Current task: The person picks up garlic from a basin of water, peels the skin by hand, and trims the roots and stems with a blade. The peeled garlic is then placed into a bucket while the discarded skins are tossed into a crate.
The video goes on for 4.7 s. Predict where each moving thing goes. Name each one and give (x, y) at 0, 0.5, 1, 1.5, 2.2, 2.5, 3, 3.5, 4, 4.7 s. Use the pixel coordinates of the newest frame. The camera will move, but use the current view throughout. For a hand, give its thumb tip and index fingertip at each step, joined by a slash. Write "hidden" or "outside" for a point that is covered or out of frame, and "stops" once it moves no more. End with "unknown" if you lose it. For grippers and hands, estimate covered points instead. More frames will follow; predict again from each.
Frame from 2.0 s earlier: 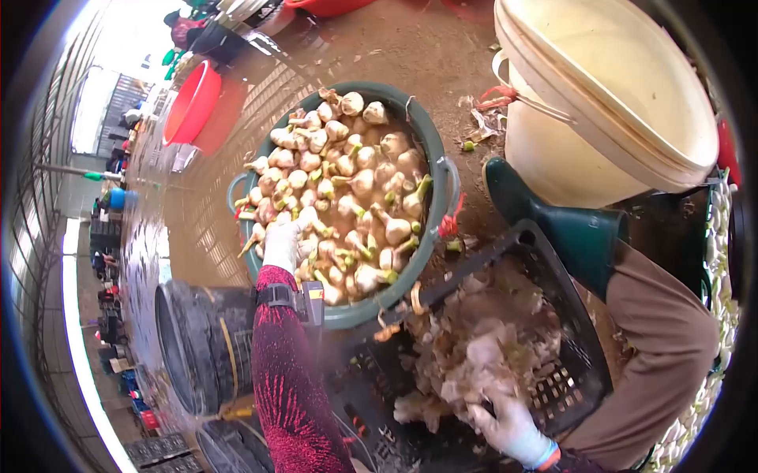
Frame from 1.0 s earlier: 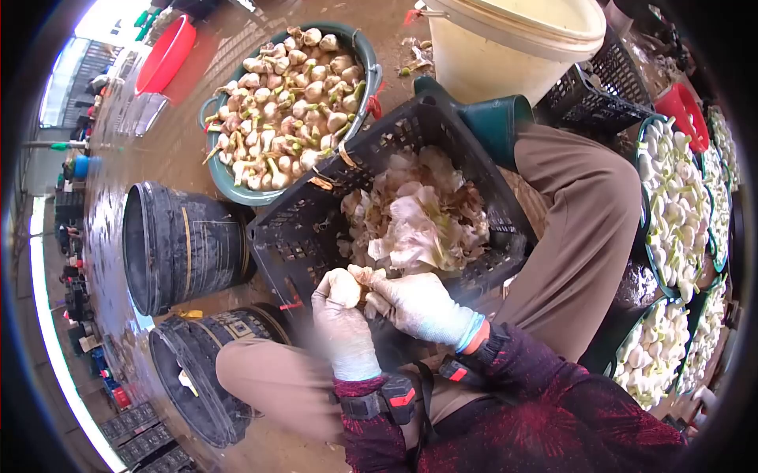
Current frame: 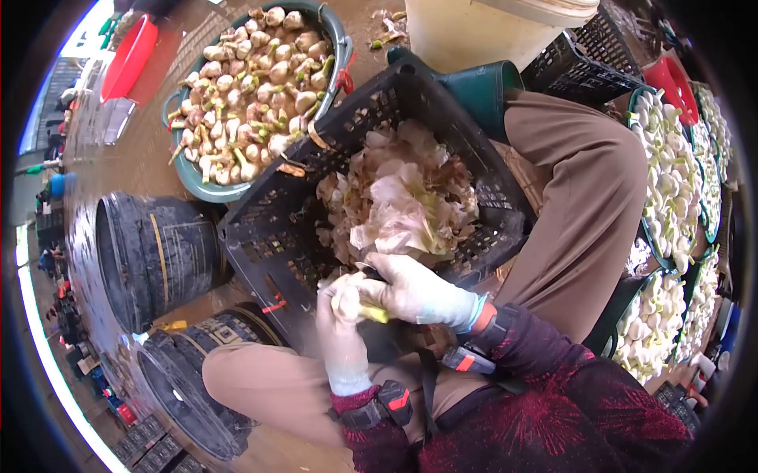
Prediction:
small dark-handled knife: (368, 271) (375, 258) (381, 246) (388, 255) (375, 266) (404, 214) (381, 253) (394, 243) (382, 241) (381, 242)
garlic bulb with stem: (354, 300) (319, 312) (358, 277) (359, 260) (345, 270) (358, 266) (349, 279) (131, 380) hidden hidden
left hand: (355, 293)/(347, 278) (289, 325)/(290, 292) (344, 289)/(332, 267) (340, 281)/(337, 263) (347, 288)/(335, 270) (348, 294)/(348, 273) (338, 303)/(351, 300) (137, 398)/(125, 370) (234, 137)/(229, 139) (281, 132)/(258, 129)
right hand: (362, 284)/(370, 278) (422, 254)/(423, 230) (372, 262)/(381, 256) (384, 257)/(391, 250) (372, 276)/(373, 264) (394, 216)/(395, 213) (360, 266)/(367, 254) (384, 254)/(382, 236) (373, 247)/(382, 240) (370, 248)/(379, 241)

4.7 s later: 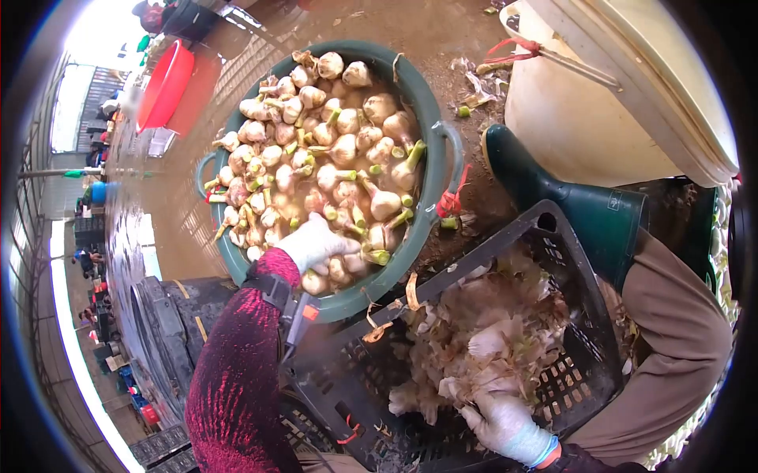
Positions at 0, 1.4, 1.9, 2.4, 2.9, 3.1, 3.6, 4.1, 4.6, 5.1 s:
small dark-handled knife: (474, 408) (465, 467) (478, 456) (472, 434) (478, 449) (480, 455) (497, 447) (507, 454) (480, 441) (501, 430)
garlic bulb with stem: (355, 259) outside (449, 471) (450, 458) outside outside (456, 460) (446, 465) (457, 453) (440, 465)
left hand: (355, 249)/(321, 229) outside/(428, 451) outside/(437, 458) (440, 472)/(439, 444) outside outside/(439, 466) (437, 470)/(434, 445) outside/(436, 448) (455, 469)/(452, 433) (406, 470)/(442, 446)
right hand: (463, 414)/(472, 405) outside/(467, 462) outside/(475, 457) (461, 448)/(471, 434) (490, 460)/(506, 441) outside/(472, 448) (485, 466)/(480, 448) outside/(488, 446) (477, 452)/(483, 436) (488, 440)/(491, 424)

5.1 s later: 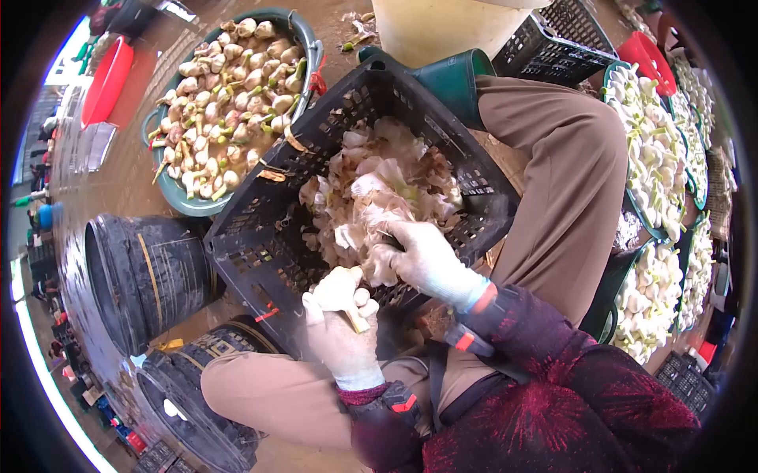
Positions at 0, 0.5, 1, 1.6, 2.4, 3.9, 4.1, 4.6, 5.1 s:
small dark-handled knife: (390, 240) (384, 234) (366, 277) (384, 237) (365, 235) hidden hidden hidden hidden
garlic bulb with stem: (339, 292) (341, 290) (341, 306) (231, 323) hidden hidden hidden hidden hidden
large garlic bulb with green stem: hidden hidden hidden hidden hidden hidden hidden (238, 114) (274, 248)
left hand: (301, 293)/(335, 267) (309, 286)/(352, 268) (297, 294)/(340, 307) (198, 325)/(233, 305) (228, 104)/(223, 101) (229, 126)/(226, 110) (241, 141)/(233, 121) (250, 123)/(246, 112) (232, 247)/(261, 221)
right hand: (378, 251)/(377, 236) (373, 239)/(377, 226) (369, 289)/(373, 277) (372, 249)/(370, 234) (359, 243)/(372, 238) (366, 231)/(369, 221) (375, 236)/(381, 231) (379, 211)/(385, 206) (346, 260)/(329, 211)

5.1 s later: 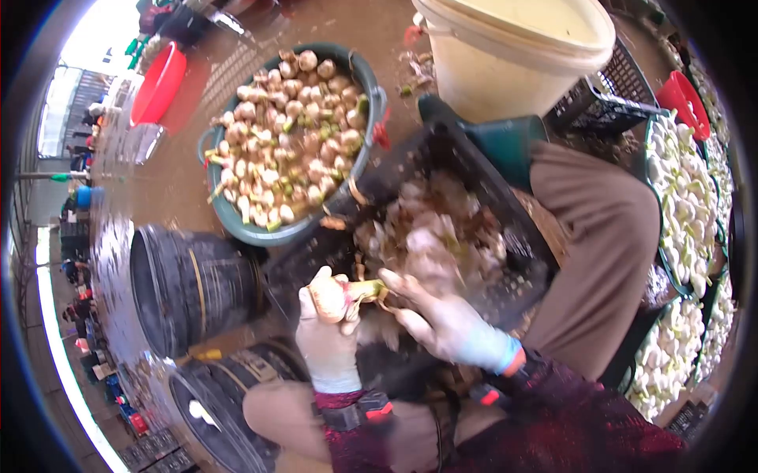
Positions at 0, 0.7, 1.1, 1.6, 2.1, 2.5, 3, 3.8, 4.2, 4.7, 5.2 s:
small dark-handled knife: hidden hidden (424, 318) (427, 304) (412, 344) (420, 311) (455, 254) (432, 281) (437, 293) (435, 302) (422, 298)
large garlic bulb with green stem: (335, 297) (382, 351) (400, 349) (400, 345) (365, 359) (389, 334) (388, 331) (394, 323) (360, 319) (231, 385) hidden
left hand: (296, 291)/(324, 271) (349, 344)/(374, 330) (382, 358)/(385, 326) (391, 353)/(393, 332) (347, 378)/(355, 344) (378, 351)/(385, 327) (390, 349)/(382, 324) (397, 343)/(385, 322) (377, 338)/(367, 315) (245, 395)/(245, 374) (271, 154)/(268, 140)
right hand: (402, 319)/(391, 274) (421, 333)/(419, 328) (416, 334)/(419, 326) (413, 316)/(415, 306) (397, 365)/(408, 341) (409, 326)/(413, 314) (440, 258)/(441, 253) (413, 293)/(410, 287) (418, 320)/(421, 292) (418, 313)/(419, 311) (409, 303)/(409, 293)

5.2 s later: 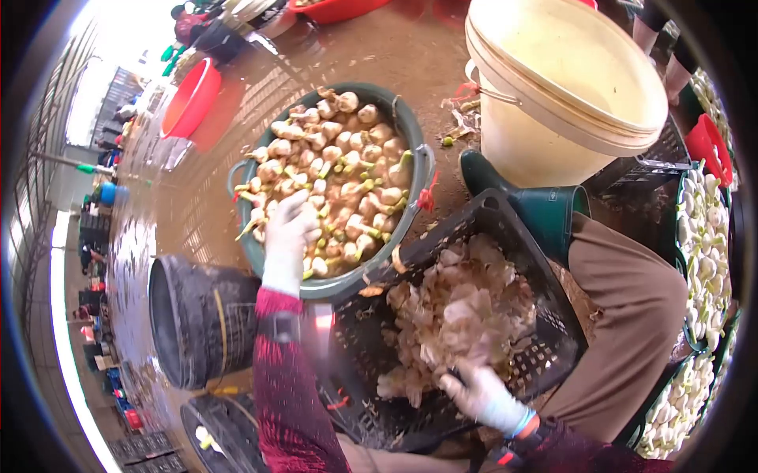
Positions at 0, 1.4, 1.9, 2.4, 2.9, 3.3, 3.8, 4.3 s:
small dark-handled knife: (456, 376) hidden (443, 419) (460, 395) (451, 399) (444, 402) (451, 393) hidden
garlic bulb with stem: hidden (405, 408) (413, 416) (429, 420) (422, 414) (408, 416) (428, 386) (374, 407)
left hand: (311, 214)/(307, 195) (378, 401)/(402, 397) (382, 406)/(414, 404) (419, 432)/(416, 390) (408, 423)/(408, 395) (393, 429)/(386, 402) (425, 411)/(413, 391) (374, 433)/(385, 416)
right hand: (443, 381)/(443, 369) (437, 418)/(425, 390) (437, 428)/(436, 411) (444, 414)/(445, 402) (456, 380)/(459, 368) (426, 421)/(434, 400) (450, 395)/(458, 389) (478, 355)/(485, 342)

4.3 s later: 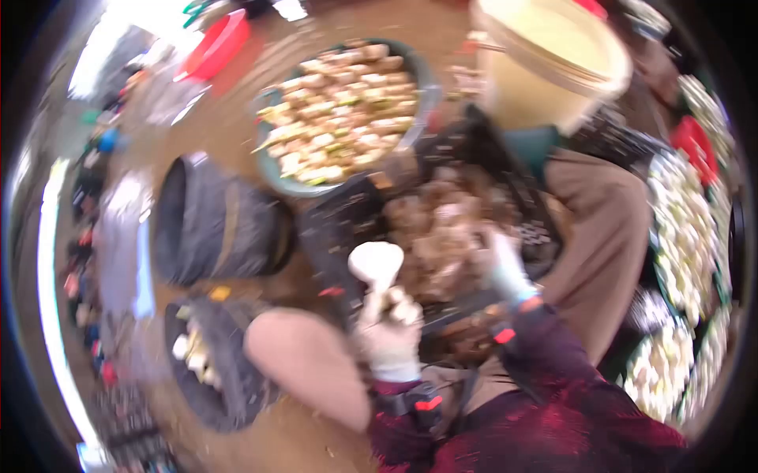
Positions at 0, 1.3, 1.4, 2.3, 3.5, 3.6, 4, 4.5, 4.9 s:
small dark-handled knife: hidden hidden hidden hidden (435, 270) (435, 266) (453, 252) (470, 243) (460, 243)
small garlic bulb with stem: hidden (370, 112) (378, 135) (400, 290) (408, 268) (410, 265) (419, 263) (378, 279) (164, 316)
left hand: (373, 293)/(384, 277) (369, 115)/(370, 105) (377, 139)/(376, 127) (394, 290)/(387, 280) (412, 284)/(402, 271) (419, 281)/(408, 267) (417, 275)/(412, 269) (377, 302)/(392, 281) (171, 299)/(175, 259)
right hand: (468, 237)/(474, 231) (446, 236)/(446, 231) (447, 235)/(443, 212) (437, 280)/(438, 274) (424, 285)/(437, 273) (427, 278)/(440, 272) (445, 250)/(448, 247) (467, 247)/(470, 240) (446, 249)/(447, 234)

